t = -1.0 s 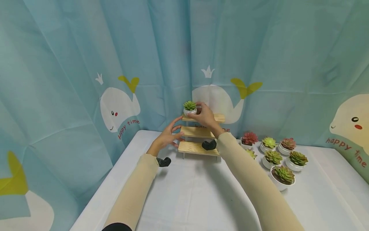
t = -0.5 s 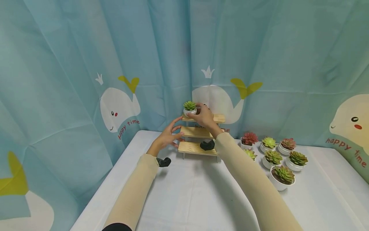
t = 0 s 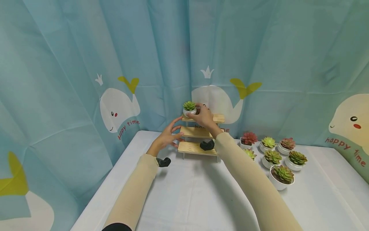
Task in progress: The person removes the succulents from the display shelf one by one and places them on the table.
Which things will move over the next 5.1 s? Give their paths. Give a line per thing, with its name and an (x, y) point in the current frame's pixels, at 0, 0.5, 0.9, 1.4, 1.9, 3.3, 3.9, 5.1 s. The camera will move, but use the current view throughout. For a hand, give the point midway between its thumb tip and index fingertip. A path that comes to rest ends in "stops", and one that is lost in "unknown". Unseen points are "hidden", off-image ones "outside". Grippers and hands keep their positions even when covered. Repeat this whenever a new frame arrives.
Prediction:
green succulent in white pot: (190, 109) (190, 109) (193, 108) (196, 110) (211, 117) (286, 144) (307, 159) (308, 177)
right hand: (191, 109) (191, 109) (194, 107) (198, 109) (212, 116) (289, 145) (307, 162) (310, 179)

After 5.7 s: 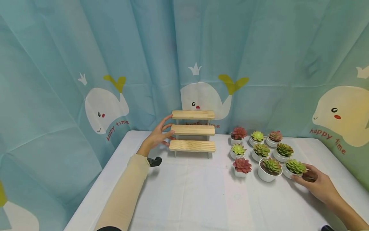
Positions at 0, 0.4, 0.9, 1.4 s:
left hand: (173, 123) (173, 123) (173, 122) (169, 116)
right hand: (296, 171) (296, 171) (299, 166) (303, 150)

